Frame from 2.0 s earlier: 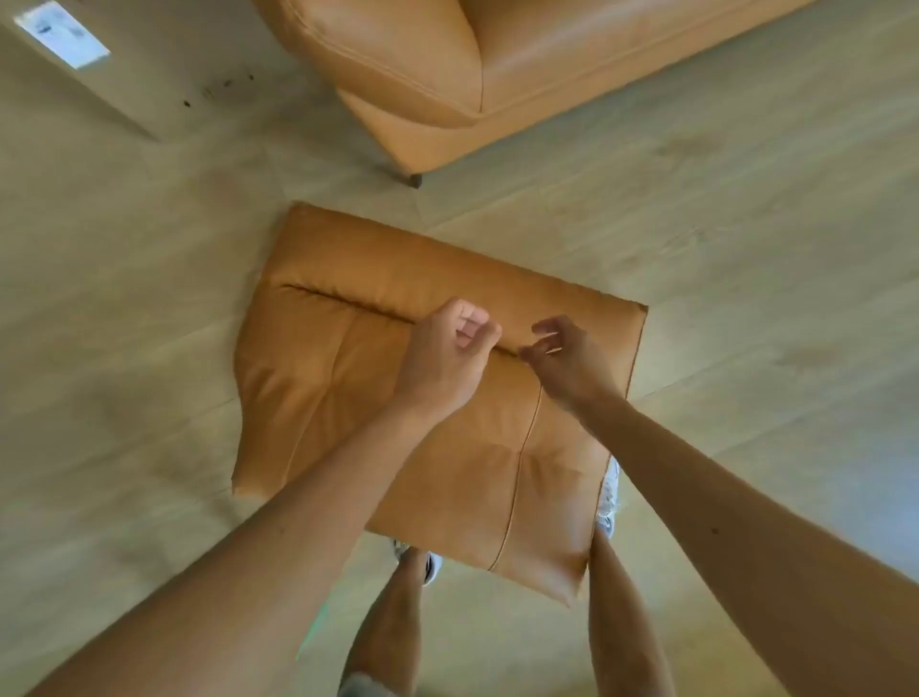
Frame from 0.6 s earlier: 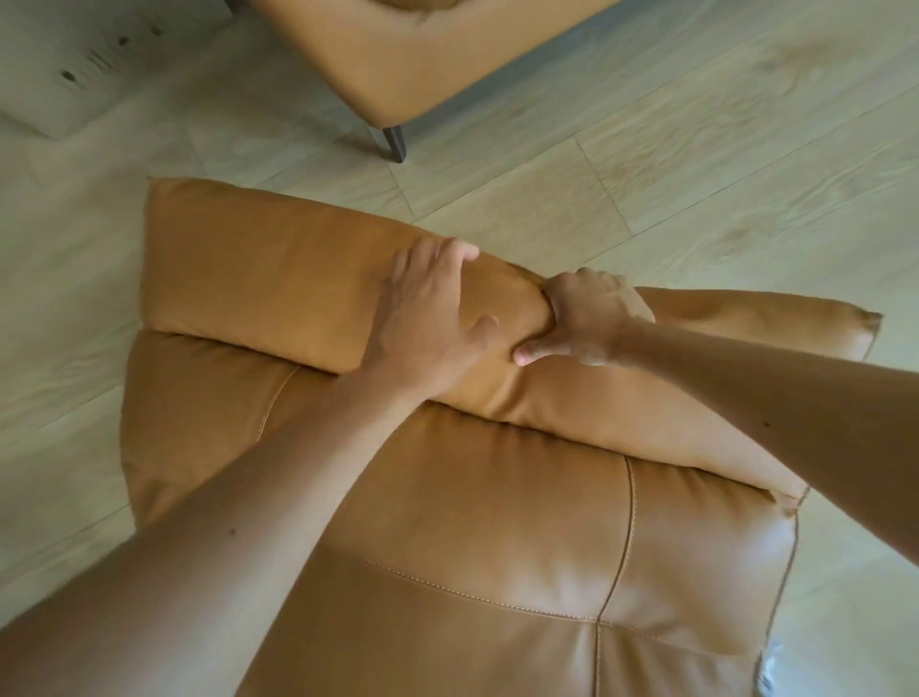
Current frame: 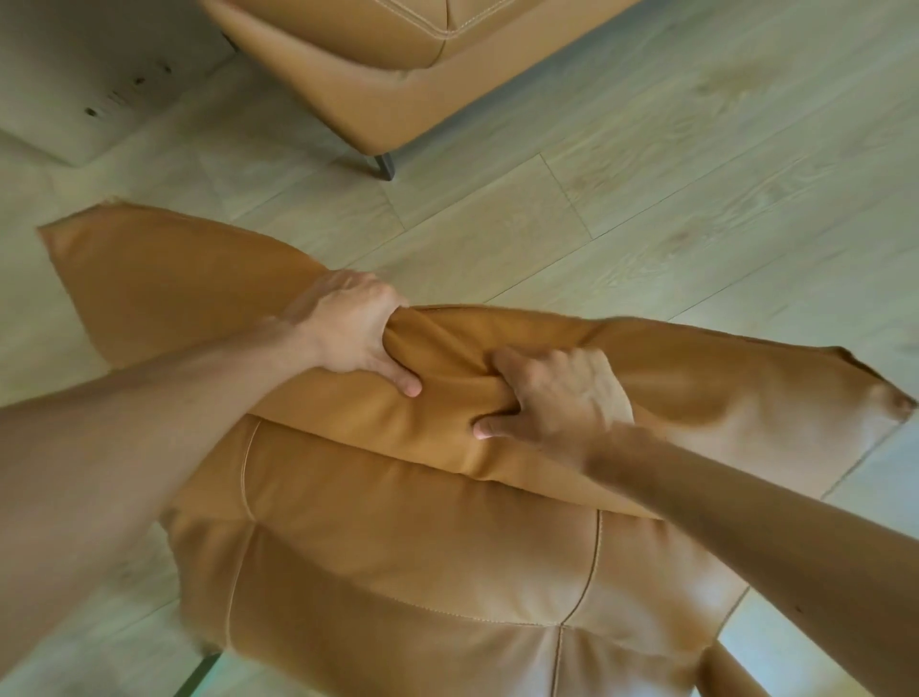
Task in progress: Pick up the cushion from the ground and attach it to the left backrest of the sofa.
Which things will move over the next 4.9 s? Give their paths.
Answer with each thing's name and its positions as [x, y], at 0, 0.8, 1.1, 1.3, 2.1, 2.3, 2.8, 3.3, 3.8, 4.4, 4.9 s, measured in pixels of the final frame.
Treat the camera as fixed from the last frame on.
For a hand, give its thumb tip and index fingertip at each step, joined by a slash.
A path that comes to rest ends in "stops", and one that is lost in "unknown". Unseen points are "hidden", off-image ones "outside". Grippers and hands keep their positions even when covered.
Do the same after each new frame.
tan leather back cushion: [445, 481] outside hidden hidden hidden hidden hidden hidden hidden hidden hidden
left hand: [429, 399]/[382, 337] outside/[258, 676] unknown
right hand: [470, 431]/[506, 379] outside/[584, 637] unknown

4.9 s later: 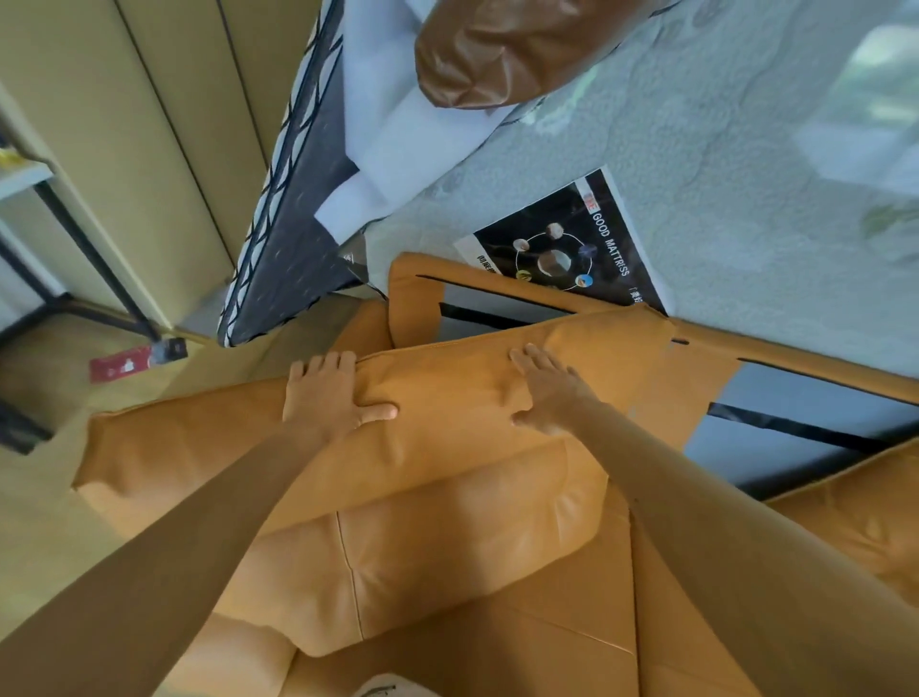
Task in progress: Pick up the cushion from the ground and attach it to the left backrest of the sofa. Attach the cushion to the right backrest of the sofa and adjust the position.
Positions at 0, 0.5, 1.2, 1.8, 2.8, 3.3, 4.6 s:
tan leather back cushion: [402, 489] [398, 458] outside stops
tan leather back cushion: [862, 517] [862, 517] [862, 517] [862, 517] [862, 517] [862, 517] outside
left hand: [400, 408]/[352, 368] [374, 429]/[356, 376] [494, 423]/[481, 395] outside/[881, 667] outside outside outside
right hand: [513, 420]/[515, 347] [510, 429]/[520, 368] [527, 437]/[550, 397] [890, 690]/[917, 642] outside outside outside

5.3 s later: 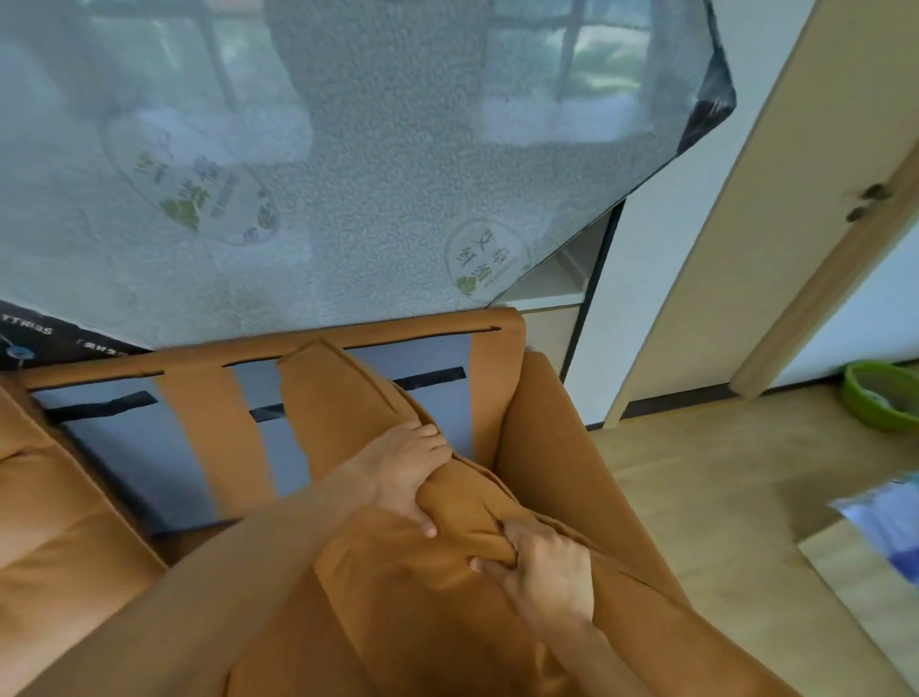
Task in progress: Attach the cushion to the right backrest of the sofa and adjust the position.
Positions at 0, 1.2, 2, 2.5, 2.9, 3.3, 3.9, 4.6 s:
tan leather back cushion: [459, 560] [365, 487] [379, 396] [374, 386] [380, 391] [379, 401] [392, 409] [419, 413]
left hand: [439, 529]/[450, 457] [279, 501]/[260, 439] [319, 360]/[297, 321] [360, 363]/[315, 317] [363, 369]/[319, 314] [383, 433]/[349, 387] [384, 424]/[354, 386] [454, 472]/[441, 427]
right hand: [471, 562]/[505, 551] [444, 455]/[467, 410] [449, 333]/[466, 295] [442, 314]/[461, 290] [441, 310]/[459, 292] [420, 400]/[445, 372] [418, 402]/[440, 376] [476, 429]/[499, 399]

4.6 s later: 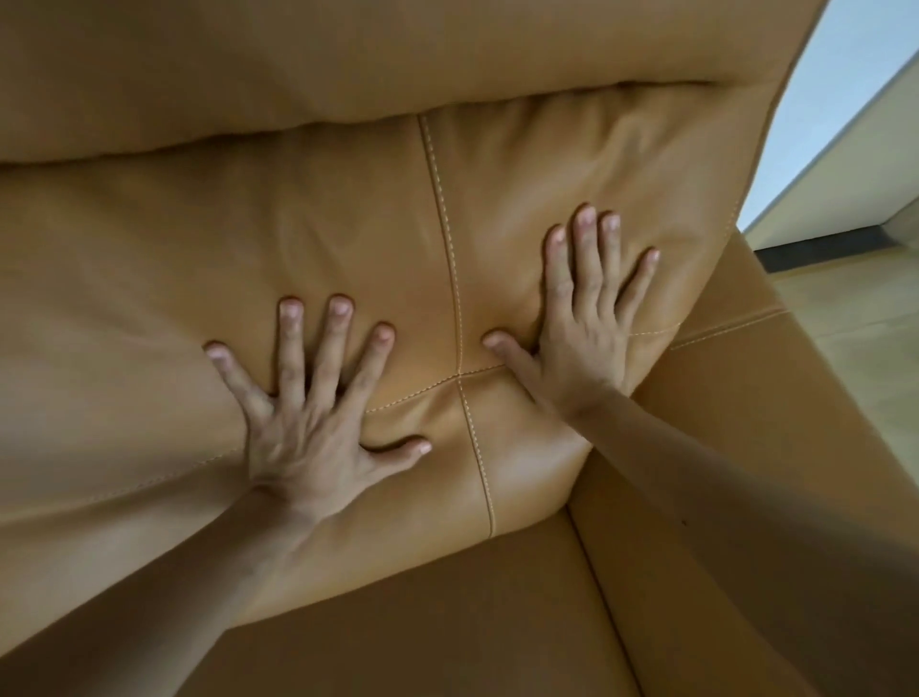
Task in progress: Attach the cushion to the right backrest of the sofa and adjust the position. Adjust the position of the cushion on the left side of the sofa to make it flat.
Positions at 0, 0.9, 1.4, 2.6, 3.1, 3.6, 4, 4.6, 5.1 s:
tan leather back cushion: [316, 273] [318, 296] [294, 300] [189, 217] [222, 193] [308, 245] stops
left hand: [425, 434]/[377, 317] [399, 505]/[432, 413] [237, 687]/[138, 570] outside outside unknown
right hand: [485, 317]/[563, 224] [411, 466]/[527, 391] [272, 558]/[415, 524] outside outside unknown

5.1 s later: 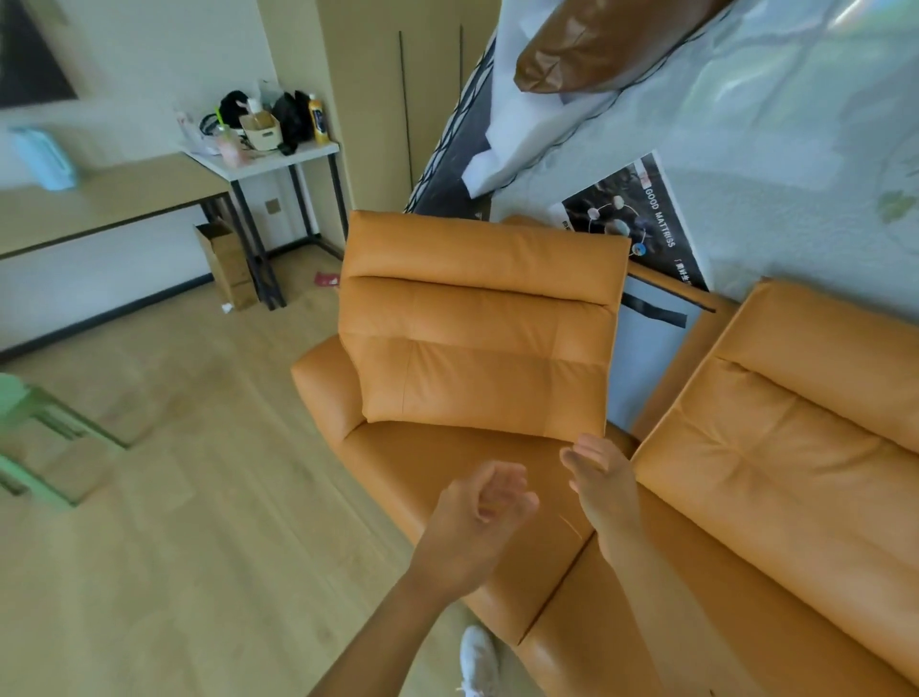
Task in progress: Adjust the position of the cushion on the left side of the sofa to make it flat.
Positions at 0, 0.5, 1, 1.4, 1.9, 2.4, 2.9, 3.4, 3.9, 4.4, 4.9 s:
tan leather back cushion: [481, 328] [481, 328] [481, 328] [481, 328] [463, 347] [463, 368] [463, 364] [537, 345] [551, 333] [559, 319] [558, 315]
left hand: [535, 494]/[528, 472] [460, 323]/[461, 317] [474, 250]/[477, 249] [462, 217]/[460, 211] [466, 234]/[455, 233] [444, 268]/[436, 263] [423, 263]/[407, 259] [509, 241]/[498, 225] [527, 237]/[522, 217] [555, 261]/[567, 214] [557, 264]/[573, 218]
right hand: [561, 446]/[573, 436] [479, 311]/[485, 307] [485, 271]/[491, 271] [496, 253]/[497, 250] [523, 265]/[531, 271] [500, 277]/[504, 230] [506, 284]/[516, 266] [568, 279]/[588, 270] [578, 268]/[607, 241] [593, 289]/[648, 257] [601, 289]/[646, 255]

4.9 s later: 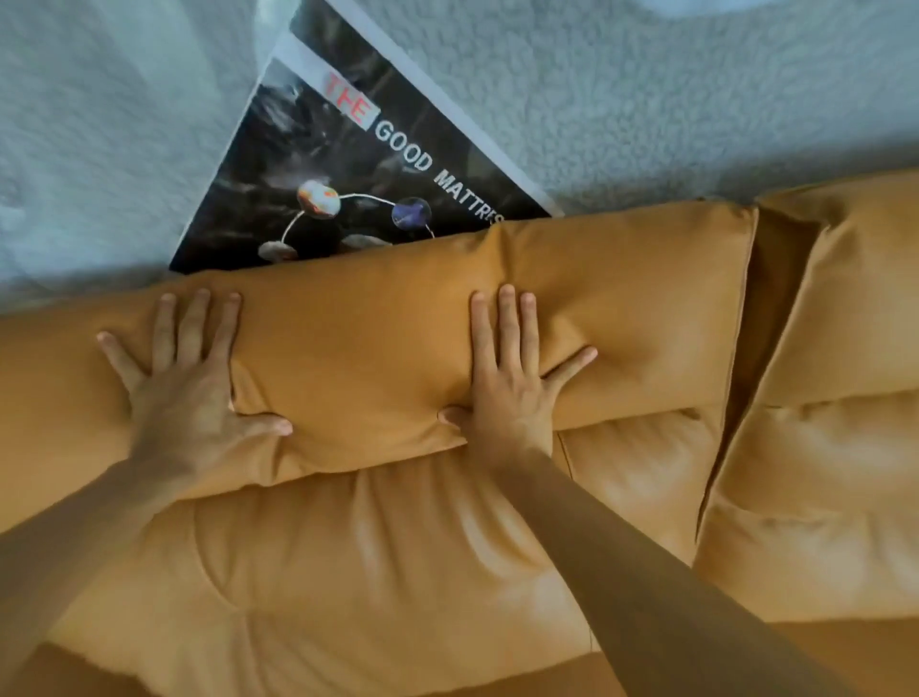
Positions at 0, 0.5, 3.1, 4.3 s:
tan leather back cushion: [373, 474] [419, 442] [307, 526] [373, 490]
left hand: [293, 429]/[230, 299] [473, 552]/[453, 454] [199, 647]/[86, 642] [371, 489]/[286, 368]
right hand: [442, 417]/[487, 294] [568, 508]/[617, 441] outside/[342, 619] [486, 447]/[474, 316]

